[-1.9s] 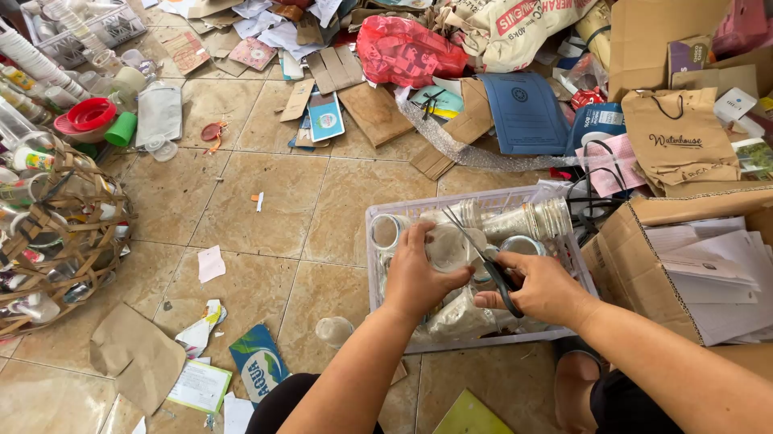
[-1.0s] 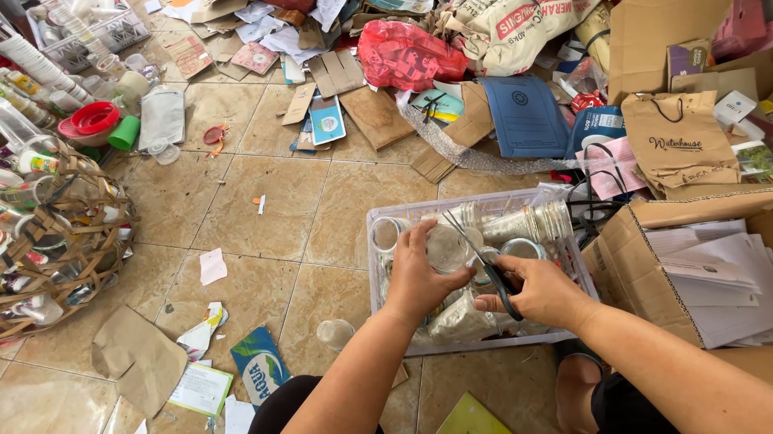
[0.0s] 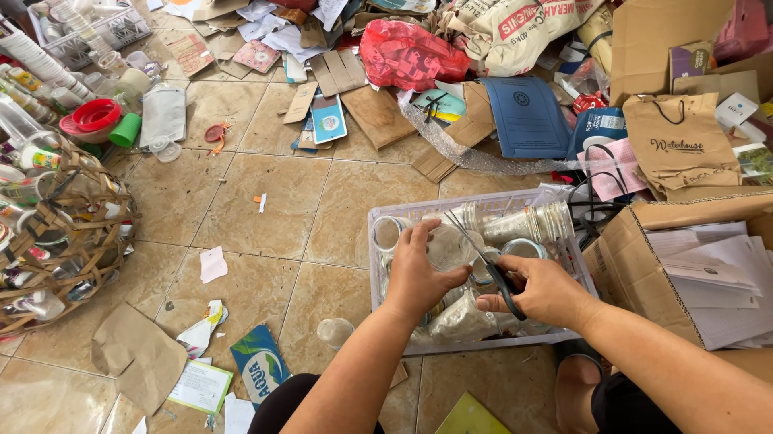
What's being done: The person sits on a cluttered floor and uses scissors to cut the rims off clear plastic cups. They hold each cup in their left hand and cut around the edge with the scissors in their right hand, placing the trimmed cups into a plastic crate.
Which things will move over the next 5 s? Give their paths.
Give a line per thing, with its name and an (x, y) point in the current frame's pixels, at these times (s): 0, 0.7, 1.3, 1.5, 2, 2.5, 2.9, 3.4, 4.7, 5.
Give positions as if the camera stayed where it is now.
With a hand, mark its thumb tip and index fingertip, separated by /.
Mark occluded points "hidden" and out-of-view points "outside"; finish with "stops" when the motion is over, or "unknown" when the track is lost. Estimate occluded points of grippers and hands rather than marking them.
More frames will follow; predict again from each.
left hand: (471, 275)/(439, 223) (470, 272)/(439, 222) (468, 274)/(441, 222) (465, 277)/(441, 222) (453, 278)/(432, 224) (459, 271)/(432, 220) (461, 274)/(430, 220) (458, 264)/(420, 227) (456, 275)/(419, 234) (453, 274)/(419, 232)
right hand: (474, 303)/(495, 290) (476, 304)/(495, 291) (477, 304)/(498, 292) (479, 307)/(500, 296) (482, 307)/(500, 295) (474, 311)/(495, 298) (471, 310)/(492, 298) (468, 307)/(478, 290) stops

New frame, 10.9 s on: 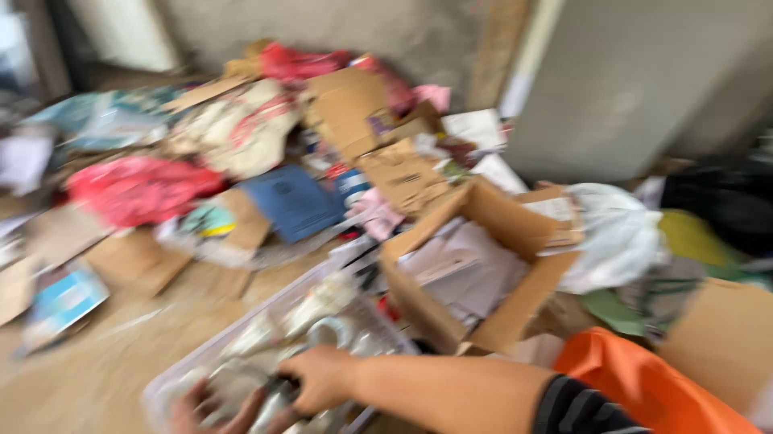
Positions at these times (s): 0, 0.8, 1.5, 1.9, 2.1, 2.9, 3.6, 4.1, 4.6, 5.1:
black-handled scissors: (273, 388) (281, 353) (285, 348) (284, 348) (281, 351) (283, 350) (283, 352) (289, 350) (277, 357) (276, 356)
clear plastic cup: (230, 388) (247, 355) (238, 354) stops
left hand: (259, 394)/(211, 384) (274, 363)/(224, 344) (267, 368)/(220, 336) (267, 361)/(213, 339) (268, 363)/(215, 338) (267, 368)/(222, 334) (266, 370)/(224, 333) (261, 373)/(220, 334) (265, 354)/(217, 345) (267, 357)/(223, 354)
right hand: (287, 419)/(291, 389) (276, 398)/(293, 372) (283, 390)/(301, 367) (282, 391)/(300, 367) (278, 394)/(297, 369) (280, 395)/(301, 368) (280, 394)/(300, 370) (287, 388)/(304, 364) (270, 407)/(295, 371) (269, 405)/(293, 374)

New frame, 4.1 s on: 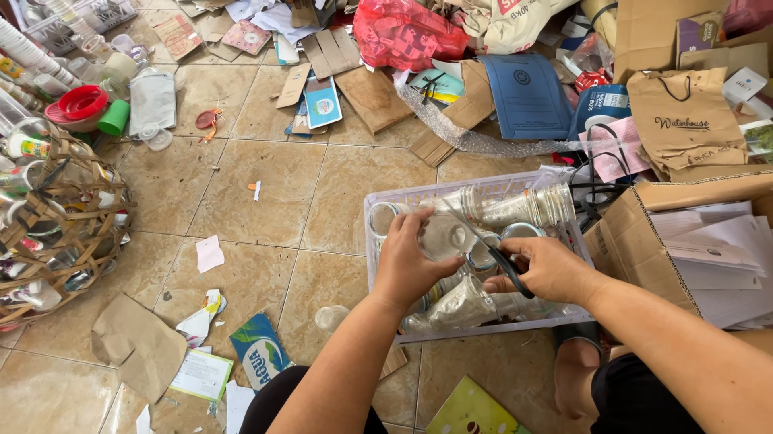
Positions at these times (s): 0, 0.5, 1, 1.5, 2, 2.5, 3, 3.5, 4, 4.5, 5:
clear plastic cup: (443, 236) (442, 233) (442, 235) (442, 236) (441, 237) (444, 238) (440, 238) (440, 236) (440, 239) (437, 238) (459, 262)
left hand: (462, 262)/(430, 210) (473, 246)/(421, 219) (473, 250)/(423, 229) (474, 252)/(425, 232) (472, 254)/(423, 230) (474, 256)/(425, 230) (466, 261)/(426, 216) (471, 254)/(425, 219) (470, 259)/(424, 220) (463, 264)/(425, 218) (456, 283)/(460, 233)
right hand: (482, 287)/(501, 274) (464, 296)/(489, 276) (463, 294)/(488, 278) (463, 292)/(487, 277) (465, 293)/(487, 277) (470, 293)/(493, 280) (477, 298)/(496, 283) (472, 295)/(492, 281) (472, 299)/(491, 283) (480, 309)/(495, 278) (490, 288)/(507, 263)

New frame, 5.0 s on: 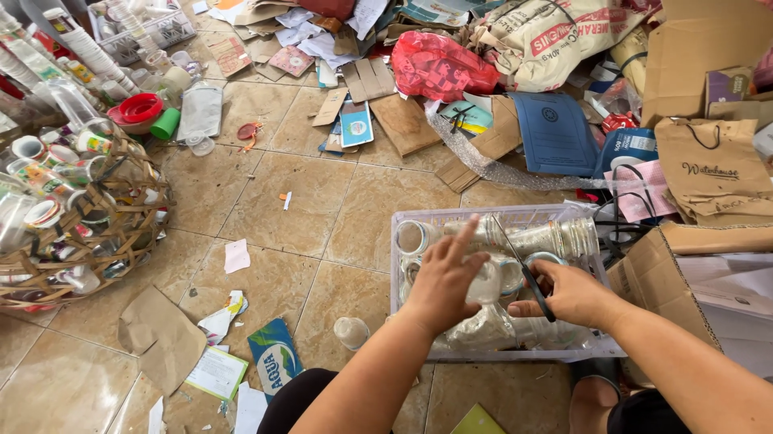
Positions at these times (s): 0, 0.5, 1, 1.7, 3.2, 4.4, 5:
black-handled scissors: (525, 271) (518, 277) (529, 254) (497, 276) (508, 274) (513, 265) (500, 281)
clear plastic cup: (482, 281) (474, 268) (466, 255) (454, 250) (454, 258) stops
left hand: (477, 301)/(485, 253) (484, 341)/(515, 283) (477, 280)/(463, 235) (480, 275)/(443, 232) (475, 285)/(444, 242) stops
right hand: (511, 309)/(529, 288) (511, 329)/(515, 304) (525, 298)/(521, 276) (501, 319)/(502, 300) (516, 303)/(514, 302) (517, 295)/(515, 283) (506, 313)/(504, 307)

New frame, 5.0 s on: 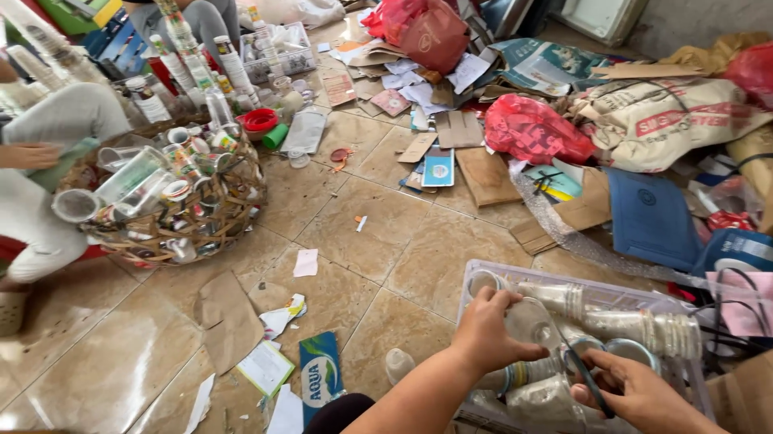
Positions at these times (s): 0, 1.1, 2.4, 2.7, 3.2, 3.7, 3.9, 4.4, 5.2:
clear plastic cup: (529, 323) (530, 318) (537, 323) (538, 325) (542, 330) (541, 333) (541, 332) (540, 334) (544, 329)
left hand: (545, 354)/(519, 301) (552, 347)/(524, 293) (561, 354)/(535, 299) (561, 355)/(538, 298) (562, 361)/(540, 304) (561, 366)/(542, 308) (560, 365)/(542, 308) (558, 366)/(542, 305) (567, 361)/(536, 303)

